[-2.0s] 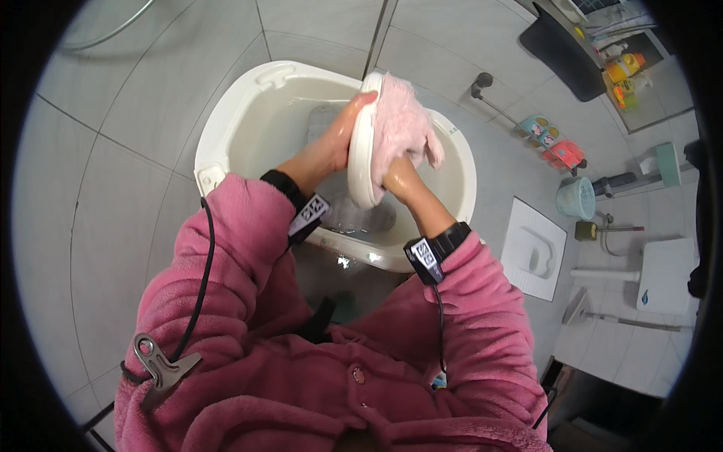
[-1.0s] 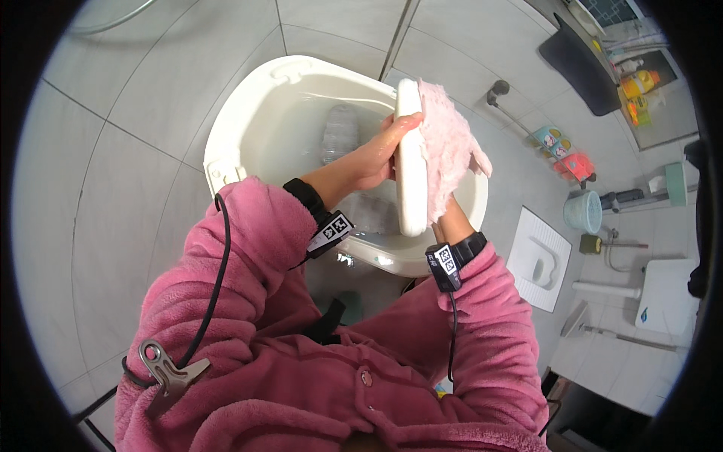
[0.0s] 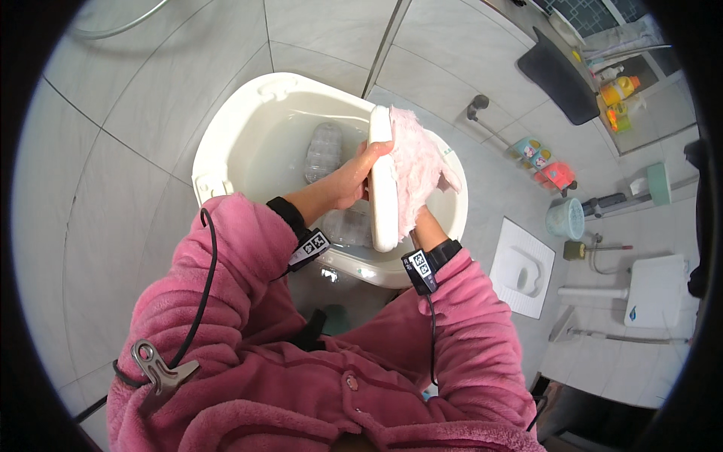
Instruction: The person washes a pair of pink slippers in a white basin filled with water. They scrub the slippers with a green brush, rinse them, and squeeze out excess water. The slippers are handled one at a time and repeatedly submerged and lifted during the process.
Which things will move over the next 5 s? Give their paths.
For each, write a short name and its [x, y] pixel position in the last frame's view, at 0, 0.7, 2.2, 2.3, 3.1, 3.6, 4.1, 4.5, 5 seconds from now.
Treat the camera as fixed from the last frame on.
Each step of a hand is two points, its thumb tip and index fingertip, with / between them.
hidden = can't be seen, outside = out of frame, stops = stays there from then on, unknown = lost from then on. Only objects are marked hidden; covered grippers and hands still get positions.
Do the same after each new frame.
pink fluffy slipper: [407, 172] [395, 174] [394, 145] [400, 150] [389, 145] [383, 141] [395, 169] [393, 152] [400, 178]
left hand: [385, 141]/[396, 156] [374, 121]/[398, 135] [379, 121]/[399, 135] [388, 129]/[405, 139] [376, 121]/[393, 131] [370, 112]/[391, 124] [388, 150]/[391, 144] [381, 127]/[400, 138] [396, 161]/[393, 146]
right hand: [381, 158]/[379, 145] [378, 169]/[374, 158] [372, 160]/[372, 142] [384, 149]/[378, 139] [359, 171]/[365, 142] [368, 165]/[371, 146] [369, 165]/[378, 144] [368, 161]/[371, 142] [378, 152]/[380, 139]

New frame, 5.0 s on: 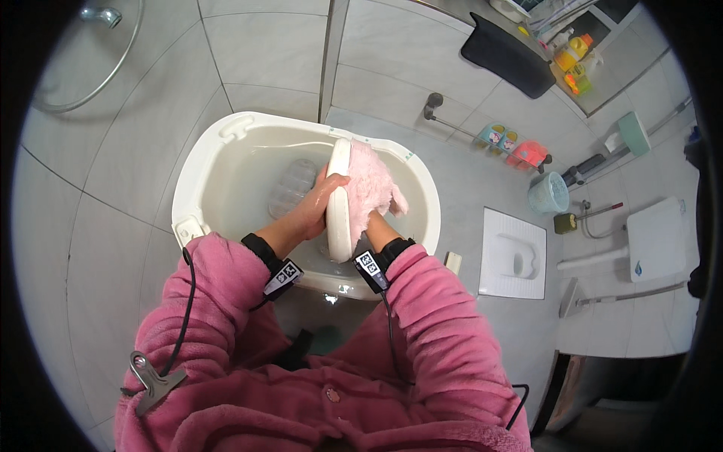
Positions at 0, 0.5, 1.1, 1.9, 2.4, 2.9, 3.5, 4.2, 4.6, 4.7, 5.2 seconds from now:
pink fluffy slipper: [359, 192] [345, 175] [343, 178] [349, 187] [344, 171] [337, 154] [338, 168] [326, 158] [331, 162] [331, 156] [331, 167]
left hand: [347, 176]/[346, 162] [326, 151]/[352, 160] [325, 155]/[344, 165] [331, 169]/[354, 180] [318, 151]/[346, 159] [304, 133]/[335, 136] [314, 147]/[352, 154] [300, 138]/[331, 139] [298, 140]/[327, 144] [296, 138]/[326, 141] [305, 140]/[329, 147]
right hand: [333, 171]/[335, 159] [323, 187]/[323, 167] [325, 200]/[323, 195] [325, 171]/[325, 161] [320, 179]/[323, 162] [314, 184]/[313, 177] [315, 186]/[313, 176] [313, 187]/[314, 172] [297, 183]/[303, 170] [298, 203]/[304, 183] [315, 219]/[309, 209]

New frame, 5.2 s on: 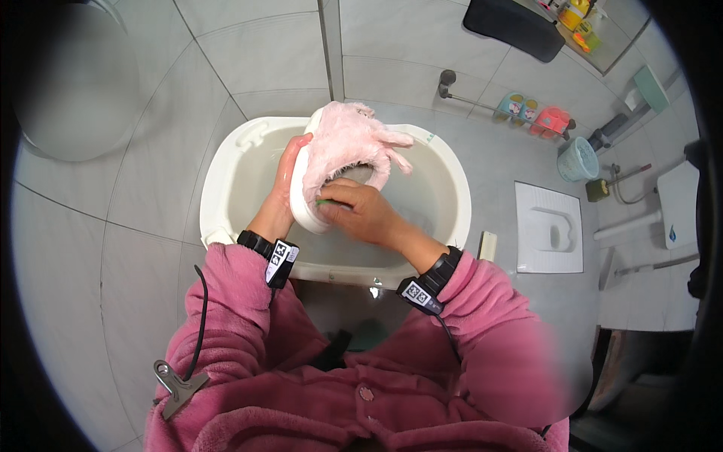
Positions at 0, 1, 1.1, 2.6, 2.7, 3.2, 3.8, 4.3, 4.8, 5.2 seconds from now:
pink fluffy slipper: [337, 156] [352, 154] [352, 153] [382, 158] [376, 151] [341, 136] [342, 140] [370, 160] [351, 142] [349, 140]
small green brush: [323, 203] hidden hidden hidden hidden [359, 160] [397, 136] [401, 135] [372, 150] [342, 169]
left hand: [307, 133]/[334, 136] [324, 136]/[348, 133] [324, 137]/[346, 133] [353, 165]/[363, 149] [348, 157]/[356, 143] [307, 128]/[343, 121] [304, 127]/[339, 116] [335, 153]/[342, 147] [344, 138]/[374, 135] [324, 132]/[352, 123]
right hand: [326, 210]/[319, 200] [363, 178]/[365, 173] [362, 180]/[364, 173] [368, 132]/[352, 124] [371, 133]/[352, 122] [347, 162]/[342, 144] [372, 130]/[392, 125] [391, 135]/[400, 137] [364, 147]/[374, 148] [329, 164]/[334, 149]

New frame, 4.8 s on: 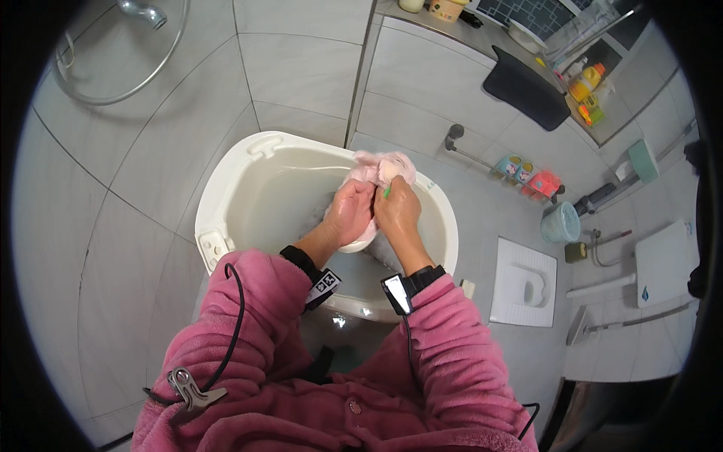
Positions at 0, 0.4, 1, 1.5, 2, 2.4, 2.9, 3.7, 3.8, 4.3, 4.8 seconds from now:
pink fluffy slipper: [371, 181] [371, 180] [364, 193] [375, 215] [361, 215] [361, 205] [348, 205] [340, 208] [340, 206] [344, 205] [348, 200]
small green brush: [386, 192] [361, 205] hidden hidden hidden [381, 197] [391, 183] [372, 200] [378, 200] hidden hidden
left hand: [367, 177]/[392, 179] [348, 166]/[375, 164] [344, 171]/[375, 169] [375, 190]/[396, 188] [373, 208]/[387, 202] [372, 217]/[376, 208] [372, 242]/[373, 237] [366, 235]/[374, 223] [370, 230]/[377, 217] [367, 242]/[375, 229] [369, 234]/[376, 219]
right hand: [381, 188]/[388, 190] [351, 198]/[357, 185] [367, 190]/[370, 172] [395, 166]/[386, 160] [394, 166]/[390, 164] [370, 185]/[367, 179] [382, 175]/[376, 166] [365, 198]/[365, 172] [369, 198]/[366, 174] [365, 189]/[363, 172] [381, 183]/[382, 179]

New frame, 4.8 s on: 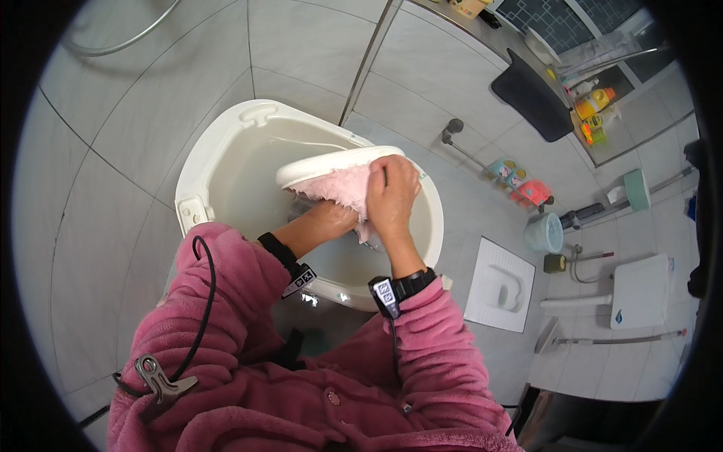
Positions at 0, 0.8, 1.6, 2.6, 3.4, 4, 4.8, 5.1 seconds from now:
pink fluffy slipper: [340, 181] [348, 184] [356, 184] [356, 166] [334, 185] [322, 183] [338, 172] [337, 190]
small green brush: hidden hidden [406, 160] [346, 200] [371, 187] [371, 193] hidden hidden
left hand: [357, 218]/[365, 204] [358, 217]/[367, 197] [359, 166]/[381, 166] [337, 147]/[365, 149] [378, 204]/[382, 181] [366, 210]/[374, 192] [361, 181]/[368, 178] [364, 214]/[365, 207]
right hand: [378, 167]/[380, 164] [402, 153]/[391, 151] [401, 146]/[392, 139] [342, 182]/[336, 157] [360, 174]/[354, 163] [359, 186]/[355, 174] [378, 170]/[376, 170] [361, 168]/[358, 164]

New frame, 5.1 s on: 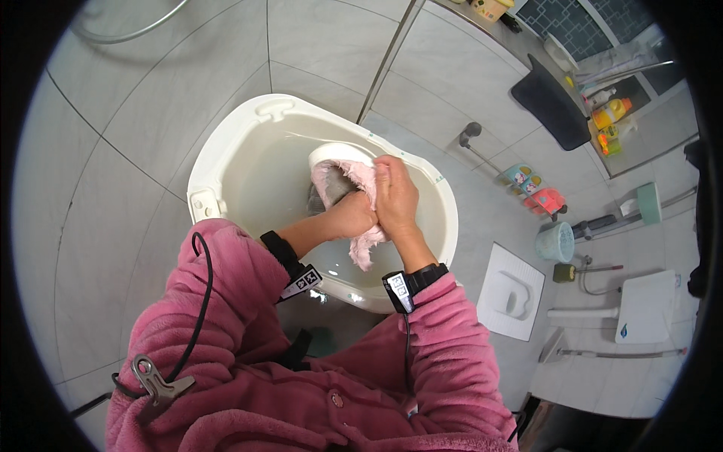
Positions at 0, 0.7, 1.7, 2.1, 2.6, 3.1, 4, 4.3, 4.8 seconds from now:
pink fluffy slipper: [352, 190] [352, 183] [373, 160] [370, 158] [363, 146] [352, 173] [453, 334] [449, 338] [387, 174]
left hand: [379, 216]/[380, 208] [363, 202]/[362, 199] [366, 148]/[387, 154] [358, 147]/[393, 157] [340, 126]/[373, 127] [365, 159]/[375, 171] [395, 164]/[401, 168] [402, 164]/[410, 169] [406, 157]/[422, 171]
right hand: [379, 169]/[376, 164] [382, 182]/[372, 171] [404, 169]/[405, 160] [379, 170]/[387, 147] [376, 187]/[382, 166] [404, 183]/[406, 179] [194, 193]/[212, 192] [190, 186]/[209, 190] [368, 155]/[374, 139]

